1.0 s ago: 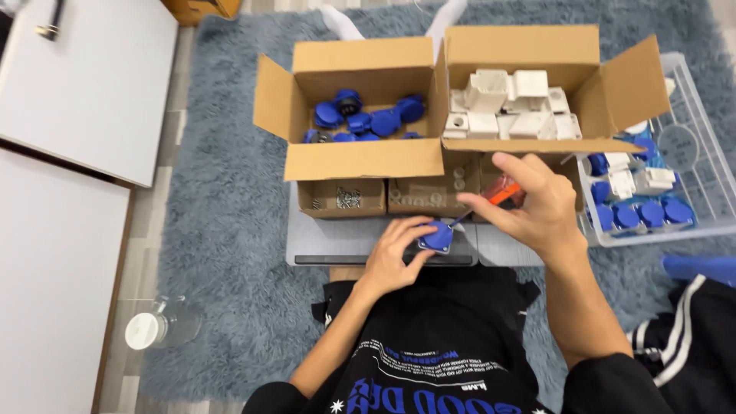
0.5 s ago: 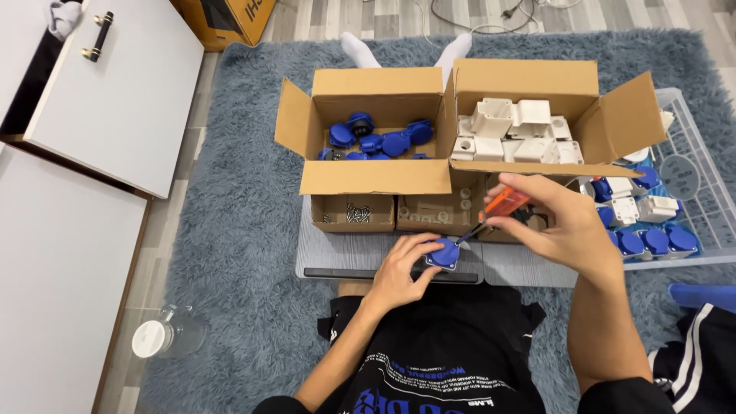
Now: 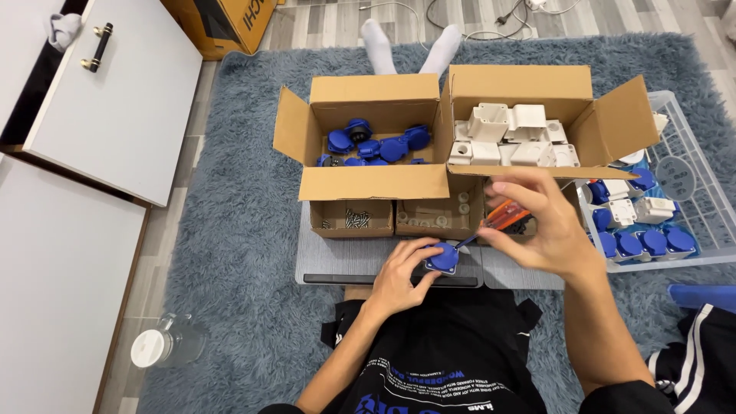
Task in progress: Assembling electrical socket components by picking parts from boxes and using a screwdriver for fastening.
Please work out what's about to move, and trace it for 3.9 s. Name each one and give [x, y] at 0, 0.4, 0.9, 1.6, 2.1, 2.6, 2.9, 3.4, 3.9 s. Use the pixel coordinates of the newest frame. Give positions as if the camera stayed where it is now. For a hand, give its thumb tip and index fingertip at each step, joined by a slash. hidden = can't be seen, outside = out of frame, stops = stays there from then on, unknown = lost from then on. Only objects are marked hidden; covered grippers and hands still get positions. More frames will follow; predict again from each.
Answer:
right hand: [480, 228]/[493, 182] [497, 234]/[495, 189] [472, 224]/[484, 185] [465, 221]/[494, 183] [502, 229]/[496, 186] [462, 229]/[481, 189] [497, 231]/[486, 192] [462, 227]/[493, 191] [483, 234]/[488, 199]

